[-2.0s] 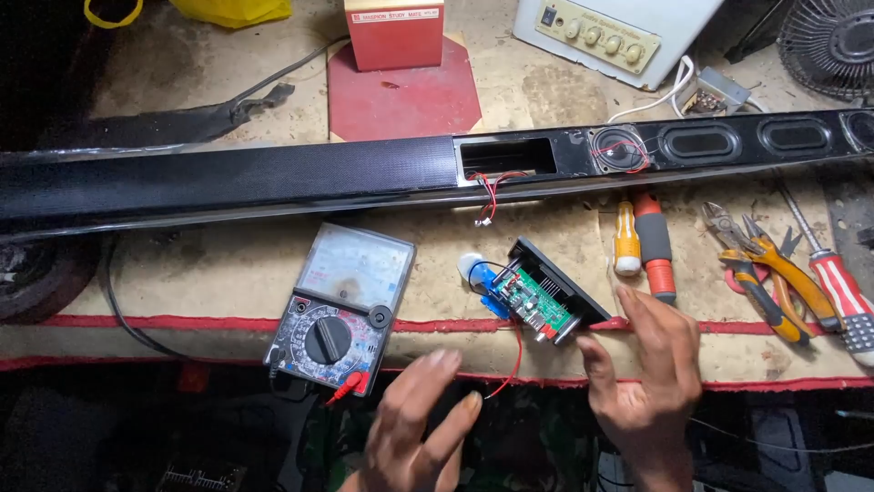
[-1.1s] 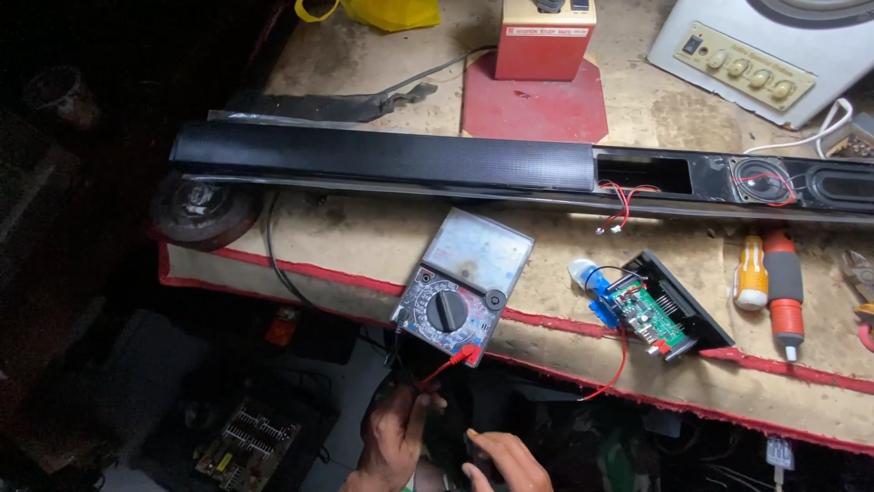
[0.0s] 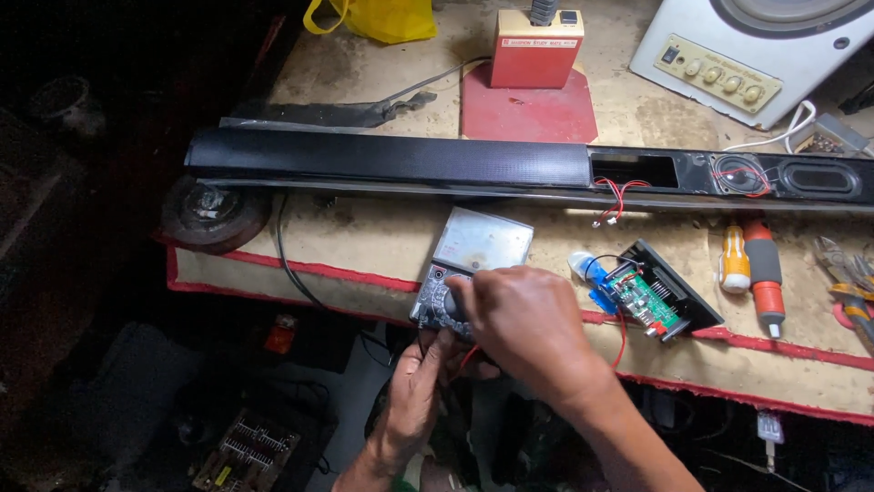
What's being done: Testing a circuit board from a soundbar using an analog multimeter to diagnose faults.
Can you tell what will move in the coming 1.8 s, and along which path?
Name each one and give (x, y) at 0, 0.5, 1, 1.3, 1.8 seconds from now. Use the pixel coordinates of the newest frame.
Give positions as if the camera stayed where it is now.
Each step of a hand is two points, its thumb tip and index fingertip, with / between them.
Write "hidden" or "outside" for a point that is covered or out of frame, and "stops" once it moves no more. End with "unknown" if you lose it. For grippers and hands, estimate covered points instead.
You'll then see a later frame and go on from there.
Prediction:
left hand: (449, 331)/(471, 326) (453, 339)/(468, 338) (457, 336)/(473, 329) (455, 338)/(477, 323) (455, 344)/(472, 349)
right hand: (450, 284)/(491, 315) (457, 298)/(491, 306) (470, 278)/(482, 299) (528, 306)/(544, 343) (480, 399)/(481, 399)

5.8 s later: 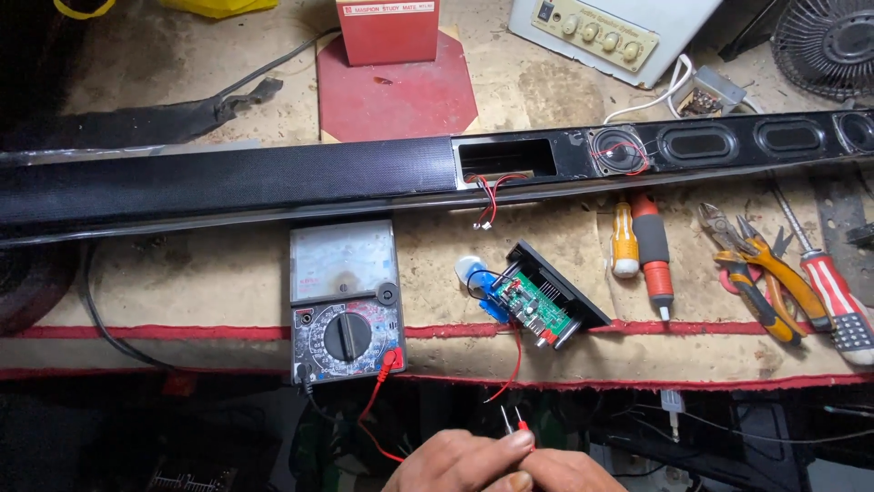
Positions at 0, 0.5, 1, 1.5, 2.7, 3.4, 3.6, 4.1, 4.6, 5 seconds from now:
red test probe: (526, 436) (552, 436) (685, 470) (599, 314) (556, 318) (556, 292) (557, 288) (557, 272) (551, 269) (550, 263)
black test probe: (512, 439) (525, 450) (471, 393) (473, 354) (479, 361) (476, 356) (476, 350) (469, 345) (474, 338) (481, 335)
left hand: (511, 479)/(519, 439) (528, 467)/(525, 439) (492, 380)/(493, 353) (497, 345)/(497, 321) (499, 349)/(499, 328) (498, 340)/(496, 321) (496, 337)/(495, 319) (493, 333)/(491, 315) (495, 328)/(495, 309) (497, 322)/(499, 303)
right hand: outside/(507, 465) (539, 489)/(548, 432) outside/(739, 455) (614, 332)/(610, 317) (570, 338)/(575, 320) (556, 291)/(556, 291) (556, 287)/(557, 285) (570, 270)/(561, 271) (561, 267)/(550, 268) (551, 260)/(547, 263)

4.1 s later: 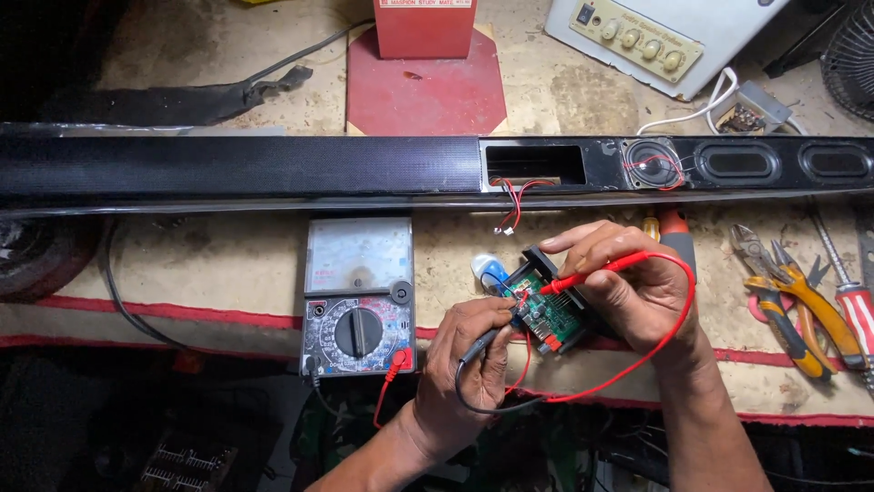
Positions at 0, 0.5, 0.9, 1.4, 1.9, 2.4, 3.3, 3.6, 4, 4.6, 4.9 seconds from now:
right hand: (593, 276)/(583, 276) (584, 272)/(571, 273) (573, 265)/(568, 268) (574, 267)/(568, 265) (578, 265)/(573, 267) (575, 267)/(568, 270) stops

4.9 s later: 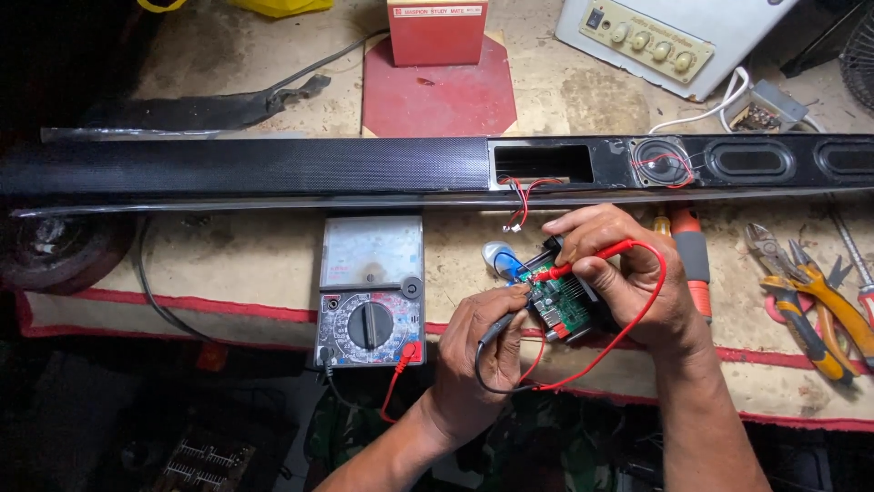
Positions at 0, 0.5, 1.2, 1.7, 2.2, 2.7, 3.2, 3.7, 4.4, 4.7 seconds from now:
black test probe: (498, 327) (499, 319) (495, 314) (493, 313) (496, 313) (503, 306) (503, 305) (501, 305) (493, 306) (493, 307)
left hand: (519, 318)/(520, 300) (522, 311)/(520, 293) (518, 307)/(517, 290) stops
right hand: (578, 261)/(571, 268) (594, 267)/(583, 273) (582, 272)/(580, 274) (579, 272)/(579, 280) (579, 273)/(577, 280) (580, 272)/(570, 277) (578, 273)/(571, 281) (575, 274)/(566, 279) (592, 274)/(581, 268) (589, 275)/(576, 269)

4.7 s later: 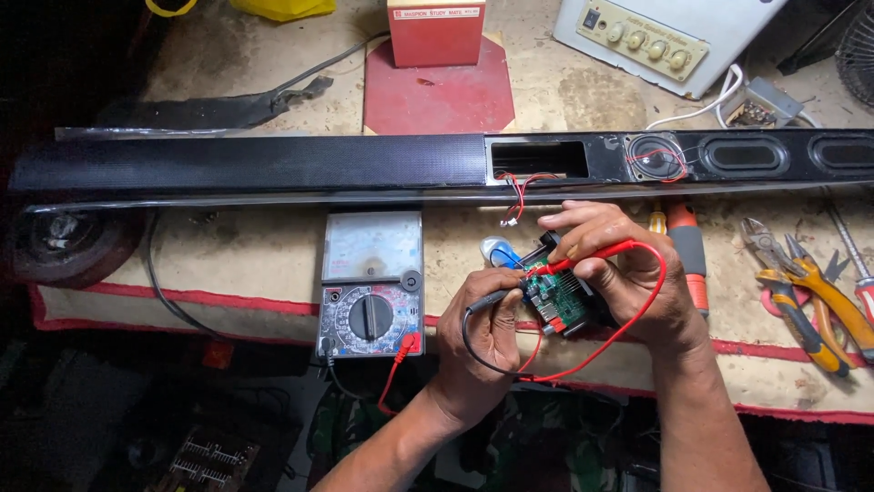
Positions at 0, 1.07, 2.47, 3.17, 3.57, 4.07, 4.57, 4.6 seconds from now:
right hand: (582, 267)/(570, 261) (583, 268)/(575, 268) (578, 274)/(570, 280) (577, 272)/(568, 278) (578, 274)/(566, 278) (578, 273)/(569, 279) (581, 266)/(570, 268) (580, 265)/(569, 267)

